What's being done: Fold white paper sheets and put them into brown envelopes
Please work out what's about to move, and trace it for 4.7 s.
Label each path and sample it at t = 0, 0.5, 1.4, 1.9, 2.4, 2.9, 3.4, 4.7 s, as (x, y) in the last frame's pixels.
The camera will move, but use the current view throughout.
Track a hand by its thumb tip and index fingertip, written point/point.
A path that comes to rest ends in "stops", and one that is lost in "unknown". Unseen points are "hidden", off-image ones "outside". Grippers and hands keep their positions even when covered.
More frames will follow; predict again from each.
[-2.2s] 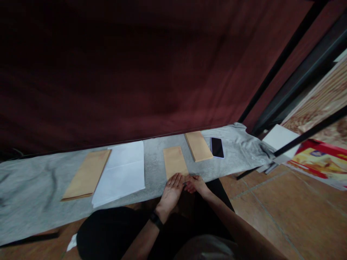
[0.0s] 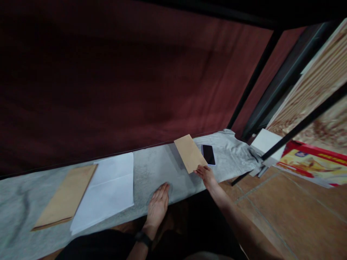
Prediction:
white paper sheet: (107, 189) (107, 189) (107, 189) (107, 189) (107, 187) (112, 186) (159, 169) (158, 172)
left hand: (165, 195)/(169, 186) (165, 196)/(170, 187) (166, 196)/(170, 187) (162, 198)/(166, 188) (136, 202)/(119, 197) (135, 202)/(136, 195) (173, 192)/(173, 186) (159, 199)/(165, 185)
right hand: (197, 166)/(201, 169) (198, 166)/(200, 168) (197, 165)/(196, 168) (191, 178)/(190, 176) (192, 180)/(189, 178) (192, 180)/(189, 178) (189, 177)/(187, 176) (179, 174)/(175, 171)

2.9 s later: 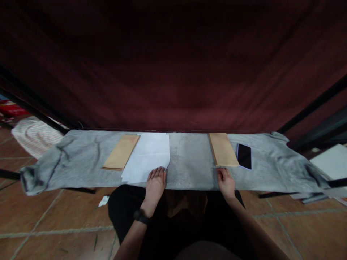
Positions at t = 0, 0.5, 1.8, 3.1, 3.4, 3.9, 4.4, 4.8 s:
white paper sheet: (151, 155) (191, 154) (188, 156) stops
left hand: (165, 174)/(166, 169) (199, 179)/(199, 174) (184, 179)/(192, 169) (188, 144)/(184, 137) (181, 145)/(176, 139) (181, 151)/(181, 143) (180, 150)/(176, 143) (183, 159)/(181, 150)
right hand: (219, 175)/(216, 171) (218, 171)/(215, 169) (207, 165)/(204, 160) (192, 171)/(191, 162) (193, 169)/(191, 160) (183, 145)/(182, 140) (193, 144)/(196, 137) (194, 143)/(196, 137)

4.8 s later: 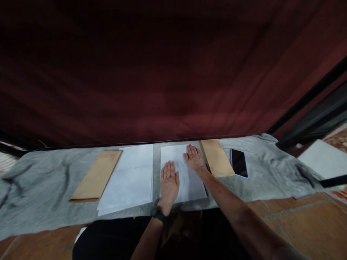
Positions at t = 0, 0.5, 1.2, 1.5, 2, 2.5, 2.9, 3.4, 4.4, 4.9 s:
left hand: (175, 174)/(172, 164) (177, 183)/(176, 171) (171, 196)/(167, 183) (169, 203)/(164, 188) (186, 210)/(185, 193) (171, 208)/(169, 194) (165, 206)/(170, 195) (173, 208)/(181, 193) (172, 208)/(181, 192) (169, 207)/(181, 192)
right hand: (186, 154)/(188, 147) (179, 180)/(178, 170) (197, 192)/(197, 178) (203, 195)/(202, 181) (191, 206)/(189, 191) (200, 205)/(199, 189) (200, 204)/(198, 188) (190, 204)/(185, 191) (184, 174)/(182, 165) (182, 165)/(180, 157)

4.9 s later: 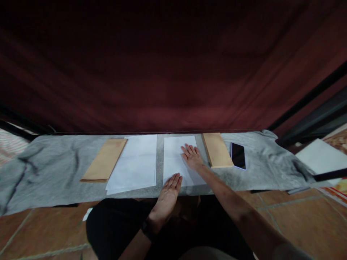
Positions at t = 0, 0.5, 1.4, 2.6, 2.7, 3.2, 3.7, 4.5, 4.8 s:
white paper sheet: (182, 159) (182, 159) (180, 161) (182, 159) (182, 159) (182, 160) (182, 160) (183, 170) (185, 168)
left hand: (171, 190)/(182, 179) (180, 173)/(182, 162) (173, 146)/(169, 140) (176, 178)/(170, 166) (176, 182)/(171, 169) (171, 190)/(173, 179) (167, 188)/(173, 182) (165, 192)/(168, 190) (166, 184)/(166, 187)
right hand: (183, 155)/(182, 148) (181, 149)/(180, 143) (186, 144)/(191, 138) (192, 176)/(194, 164) (194, 179)/(196, 166) (197, 187)/(196, 173) (199, 187)/(195, 176) (204, 193)/(201, 187) (205, 183)/(202, 182)

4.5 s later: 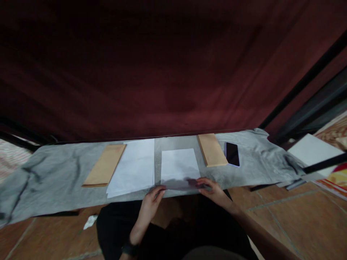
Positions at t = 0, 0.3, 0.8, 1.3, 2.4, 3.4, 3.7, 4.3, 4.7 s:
left hand: (163, 192)/(166, 190) (164, 184)/(164, 187) (165, 168)/(165, 174) (163, 170)/(163, 172) (164, 167)/(162, 167) (175, 165)/(170, 157) (173, 167)/(171, 158) (174, 165)/(170, 157) (190, 165)/(186, 157)
right hand: (200, 190)/(197, 185) (201, 181)/(198, 181) (198, 165)/(198, 166) (196, 161)/(196, 159) (180, 169)/(180, 160) (192, 165)/(195, 157) (174, 164)/(174, 158) (189, 164)/(190, 155) (192, 165)/(191, 156)

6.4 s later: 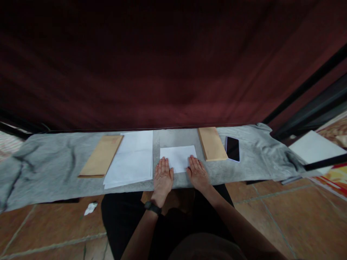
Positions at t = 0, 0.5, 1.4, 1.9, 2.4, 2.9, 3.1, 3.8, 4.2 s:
left hand: (171, 170)/(167, 159) (171, 172)/(166, 161) (175, 158)/(174, 149) (169, 161)/(165, 153) unknown
right hand: (188, 169)/(189, 158) (193, 174)/(196, 162) (182, 161)/(183, 152) (188, 162)/(191, 152) (190, 164)/(193, 154) (188, 168)/(190, 156) (181, 169)/(183, 154) (191, 169)/(184, 173) (186, 167)/(184, 158)

